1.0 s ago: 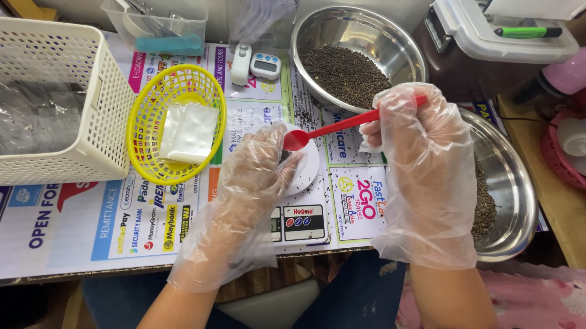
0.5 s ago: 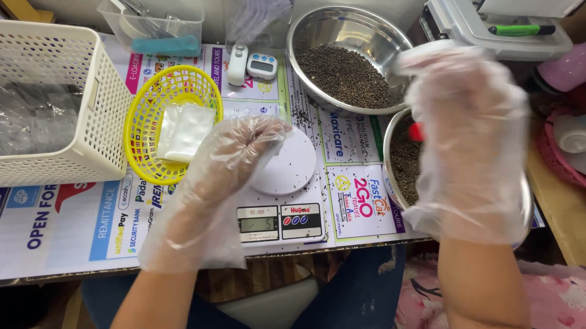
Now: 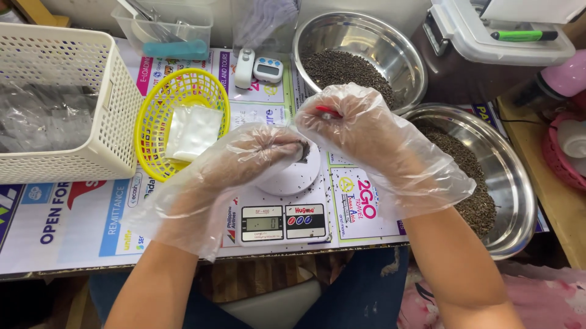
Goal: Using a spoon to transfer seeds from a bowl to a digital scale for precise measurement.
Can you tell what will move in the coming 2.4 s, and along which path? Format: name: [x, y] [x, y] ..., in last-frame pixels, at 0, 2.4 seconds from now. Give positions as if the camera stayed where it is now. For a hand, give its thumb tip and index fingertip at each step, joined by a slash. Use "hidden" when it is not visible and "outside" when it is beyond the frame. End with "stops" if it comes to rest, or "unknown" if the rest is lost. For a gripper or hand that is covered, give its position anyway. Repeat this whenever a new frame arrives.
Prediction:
red plastic spoon: [329, 111] [475, 222]
left hand: [299, 150]/[308, 151] [205, 117]/[177, 116]
right hand: [308, 111]/[326, 112] [578, 222]/[525, 197]

